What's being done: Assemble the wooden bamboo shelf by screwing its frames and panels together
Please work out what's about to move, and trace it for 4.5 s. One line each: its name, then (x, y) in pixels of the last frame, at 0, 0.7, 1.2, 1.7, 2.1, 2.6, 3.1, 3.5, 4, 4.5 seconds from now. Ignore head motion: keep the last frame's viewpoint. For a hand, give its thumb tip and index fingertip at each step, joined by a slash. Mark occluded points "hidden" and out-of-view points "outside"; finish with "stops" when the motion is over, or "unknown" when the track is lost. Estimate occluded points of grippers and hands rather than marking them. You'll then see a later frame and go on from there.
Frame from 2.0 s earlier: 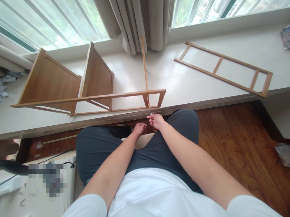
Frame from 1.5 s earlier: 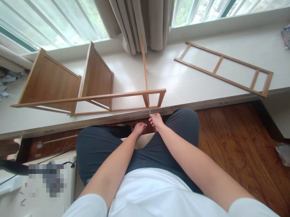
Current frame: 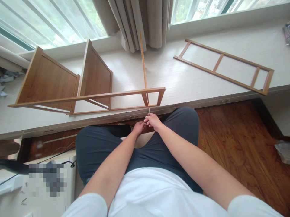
right hand: (146, 117)/(146, 114) (150, 112)/(145, 115) (150, 112)/(145, 115) (150, 112)/(149, 115) (150, 112)/(149, 116) (147, 113)/(147, 116) (150, 112)/(146, 115) stops

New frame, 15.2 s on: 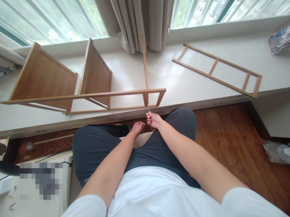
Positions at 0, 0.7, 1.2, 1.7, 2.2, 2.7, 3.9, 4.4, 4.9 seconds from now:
partly assembled bamboo shelf: (94, 80) (94, 80) (94, 80) (94, 80) (94, 80) (94, 80) (87, 86) (82, 85) (22, 42)
small metal screwdriver: (149, 112) (149, 111) (149, 111) (149, 111) (149, 111) (148, 111) (141, 114) (142, 118) (141, 120)
left hand: (142, 125)/(145, 125) (143, 124)/(145, 125) (143, 125)/(145, 125) (143, 125)/(145, 125) (143, 124)/(145, 125) (142, 125)/(145, 125) (130, 109)/(130, 108) (128, 111)/(129, 110) (104, 74)/(98, 77)
right hand: (149, 112)/(147, 114) (149, 112)/(148, 114) (148, 111)/(147, 115) (147, 112)/(148, 115) (148, 111)/(148, 114) (147, 111)/(147, 113) (141, 116)/(141, 119) (142, 120)/(143, 123) (141, 123)/(142, 126)

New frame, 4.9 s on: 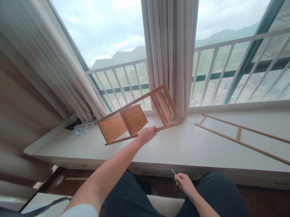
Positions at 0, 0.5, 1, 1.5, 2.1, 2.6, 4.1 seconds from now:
partly assembled bamboo shelf: (134, 119) (132, 114) (129, 121) (130, 121) (130, 121) (127, 121) (123, 123)
small metal screwdriver: (174, 173) (172, 174) (172, 176) (171, 178) (171, 179) (171, 179) (170, 173)
left hand: (158, 132)/(154, 133) (127, 111)/(127, 117) (106, 108)/(110, 116) (116, 128)/(117, 129) (115, 129)/(117, 131) (112, 129)/(111, 130) (107, 139)/(103, 138)

